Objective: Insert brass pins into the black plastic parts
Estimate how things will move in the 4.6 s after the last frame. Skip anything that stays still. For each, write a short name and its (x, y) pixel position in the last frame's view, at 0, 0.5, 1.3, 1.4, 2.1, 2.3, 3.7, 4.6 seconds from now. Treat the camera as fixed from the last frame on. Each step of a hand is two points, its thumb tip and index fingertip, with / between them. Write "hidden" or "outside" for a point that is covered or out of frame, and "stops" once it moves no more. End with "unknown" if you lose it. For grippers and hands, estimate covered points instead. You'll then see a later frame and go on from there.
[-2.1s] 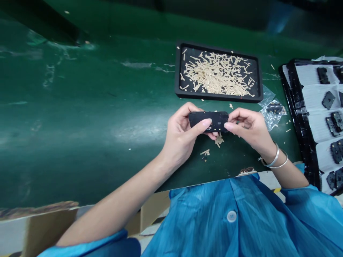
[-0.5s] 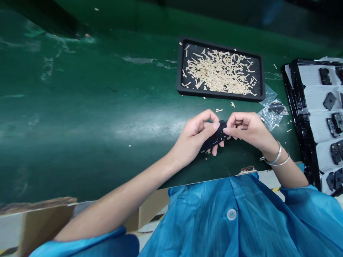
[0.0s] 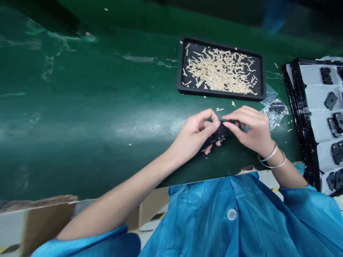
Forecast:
black plastic part: (216, 135) (216, 137) (215, 140) (216, 140) (218, 143) (218, 142) (216, 137) (258, 2)
left hand: (225, 123)/(216, 128) (223, 126)/(218, 131) (222, 126)/(218, 131) (224, 125)/(219, 129) (231, 129)/(220, 132) (230, 127)/(221, 131) (226, 117)/(217, 125) (202, 102)/(199, 91)
right hand: (223, 123)/(222, 126) (223, 126)/(227, 132) (224, 123)/(224, 129) (228, 120)/(225, 124) (224, 131)/(230, 129) (225, 128)/(229, 127) (222, 130)/(230, 128) (269, 25)/(268, 33)

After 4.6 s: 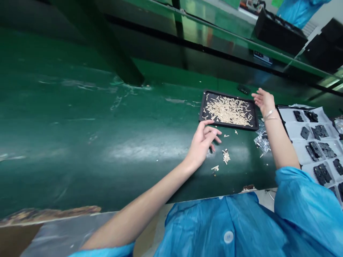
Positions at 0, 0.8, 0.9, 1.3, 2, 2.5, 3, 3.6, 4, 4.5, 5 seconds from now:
small component with yellow film: hidden (225, 148) (224, 149) (223, 149) (227, 143) (227, 144) (230, 142) (230, 141) (229, 143) (232, 146) (229, 146)
left hand: (218, 131)/(215, 124) (226, 154)/(223, 149) (226, 154)/(223, 149) (224, 156)/(223, 148) (224, 146)/(225, 147) (229, 143)/(226, 150) (230, 142)/(226, 145) (232, 143)/(229, 147) (230, 146)/(228, 152) (236, 149)/(230, 152) (229, 148)/(231, 151)
right hand: (256, 88)/(256, 92) (227, 149)/(227, 150) (227, 151)/(227, 150) (225, 152)/(224, 152) (231, 143)/(231, 145) (228, 146)/(227, 145) (230, 143)/(228, 148) (232, 142)/(227, 143) (229, 144)/(229, 145) (231, 144)/(233, 147) (232, 148)/(231, 149)

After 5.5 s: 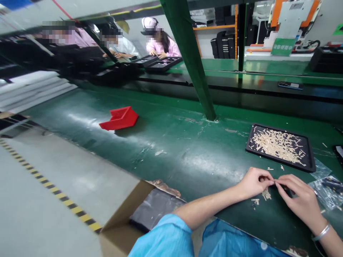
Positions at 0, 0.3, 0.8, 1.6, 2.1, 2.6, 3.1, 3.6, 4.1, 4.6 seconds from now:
small component with yellow film: (274, 181) (276, 181) (274, 174) (275, 176) (274, 176) (275, 178) (273, 175) (273, 177) (273, 176) (275, 180)
left hand: (274, 184)/(276, 187) (277, 184)/(278, 187) (277, 175)/(274, 178) (277, 177)/(274, 182) (273, 178)/(274, 183) (275, 179)/(273, 185) (274, 175)/(269, 180) (274, 175)/(268, 181) (275, 175)/(268, 180) (277, 178)/(269, 183)
right hand: (278, 184)/(276, 185) (281, 183)/(279, 184) (279, 179)/(275, 178) (276, 176)/(277, 180) (278, 178)/(273, 180) (281, 178)/(277, 181) (304, 164)/(300, 165) (283, 182)/(278, 183) (284, 178)/(279, 179) (277, 183)/(275, 184)

